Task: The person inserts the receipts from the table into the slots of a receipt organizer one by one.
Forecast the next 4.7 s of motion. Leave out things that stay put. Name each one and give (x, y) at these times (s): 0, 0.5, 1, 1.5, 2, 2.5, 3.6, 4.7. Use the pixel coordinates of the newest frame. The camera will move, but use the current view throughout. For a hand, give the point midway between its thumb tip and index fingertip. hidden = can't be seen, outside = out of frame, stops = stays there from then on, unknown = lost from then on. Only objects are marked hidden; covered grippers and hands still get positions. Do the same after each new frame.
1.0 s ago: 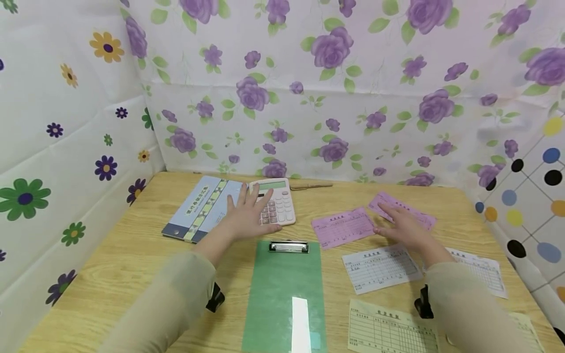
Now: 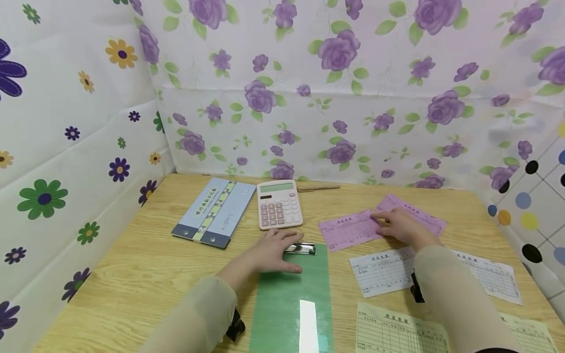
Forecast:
green clipboard: (292, 300) (292, 300) (292, 300) (292, 300) (292, 300) (292, 300) (294, 300) (293, 318)
pink receipt: (351, 230) (352, 230) (353, 231) (352, 231) (359, 228) (363, 227) (343, 266) (299, 286)
right hand: (367, 222) (368, 223) (369, 224) (369, 224) (376, 220) (381, 216) (360, 245) (318, 269)

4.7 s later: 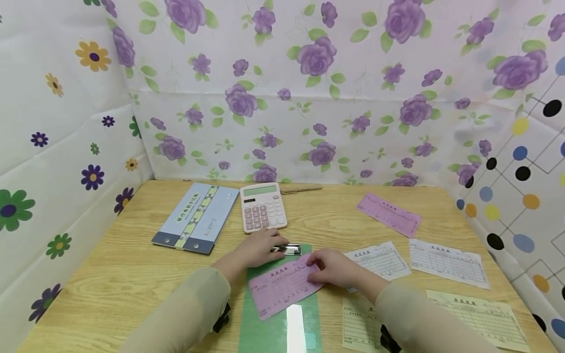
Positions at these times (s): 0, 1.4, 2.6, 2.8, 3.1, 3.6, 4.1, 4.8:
green clipboard: (281, 319) (289, 299) (289, 292) (288, 292) (284, 292) (283, 292) (278, 291) (276, 290)
pink receipt: (285, 286) (287, 271) (284, 274) (274, 274) stops
left hand: (285, 248) (281, 242) (275, 246) (272, 247) (271, 247) (270, 247) (264, 247) (259, 248)
right hand: (303, 269) (301, 261) (309, 248) (327, 246) (357, 247) (384, 257) (382, 258) (380, 252)

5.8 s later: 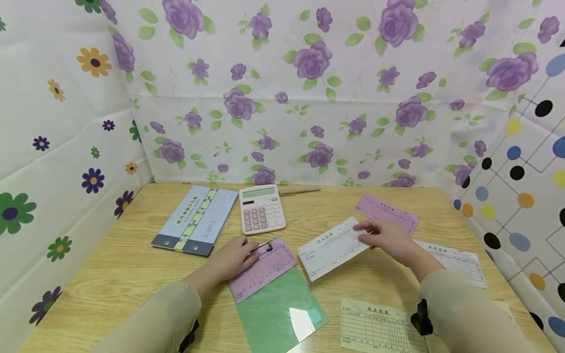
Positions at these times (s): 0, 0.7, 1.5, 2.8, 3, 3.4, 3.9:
green clipboard: (275, 291) (276, 310) (279, 303) (279, 296) stops
white receipt: (334, 249) (291, 272) (265, 283) (261, 280) (260, 278) (259, 274) (259, 272)
right hand: (350, 231) (308, 247) (284, 257) (276, 258) (275, 257) (274, 254) (273, 251)

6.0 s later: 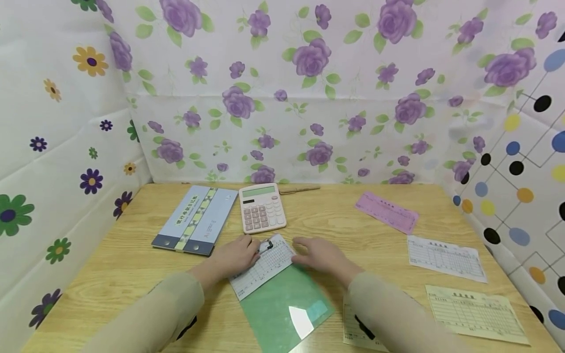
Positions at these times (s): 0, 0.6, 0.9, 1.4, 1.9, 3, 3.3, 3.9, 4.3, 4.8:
yellow receipt: (358, 331) (358, 331) (358, 331) (394, 322) (386, 315) (383, 296) (383, 296) (374, 295) (372, 297) (370, 290)
right hand: (289, 247) (330, 265) (344, 277) (362, 291) (356, 282) (379, 283) (385, 286) (382, 283) (381, 281) (382, 265)

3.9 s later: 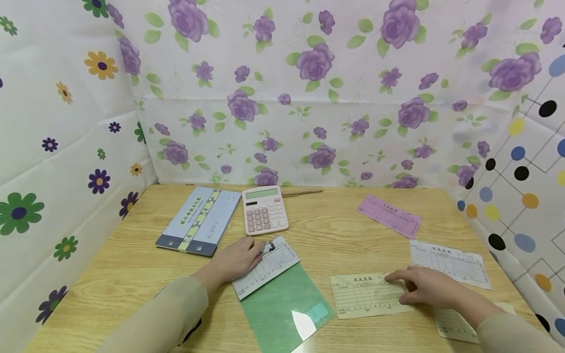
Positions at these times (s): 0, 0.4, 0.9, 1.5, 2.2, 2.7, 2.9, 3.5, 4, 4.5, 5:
green clipboard: (280, 288) (281, 289) (281, 290) (280, 290) (280, 290) (281, 304) (283, 306) (284, 303) (283, 299) (282, 296) (283, 295)
yellow receipt: (371, 295) (370, 296) (368, 288) (369, 276) (337, 255) (300, 270) (290, 274) (274, 280) (266, 280) stops
right hand: (384, 287) (383, 285) (384, 269) (383, 256) (355, 236) (317, 246) (308, 250) (292, 255) (282, 255) (277, 258) (277, 258)

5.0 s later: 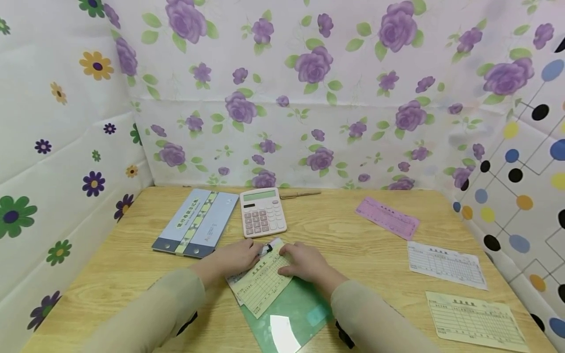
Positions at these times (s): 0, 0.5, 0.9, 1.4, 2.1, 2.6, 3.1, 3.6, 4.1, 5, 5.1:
yellow receipt: (475, 321) (475, 321) (475, 321) (475, 321) (475, 321) (475, 321) (462, 323) (440, 314) (414, 305) (395, 291) (393, 290)
right hand: (276, 260) (274, 257) (273, 254) (290, 253) (345, 252) (384, 271) (422, 297) (397, 284) (374, 275) (367, 267) (376, 271)

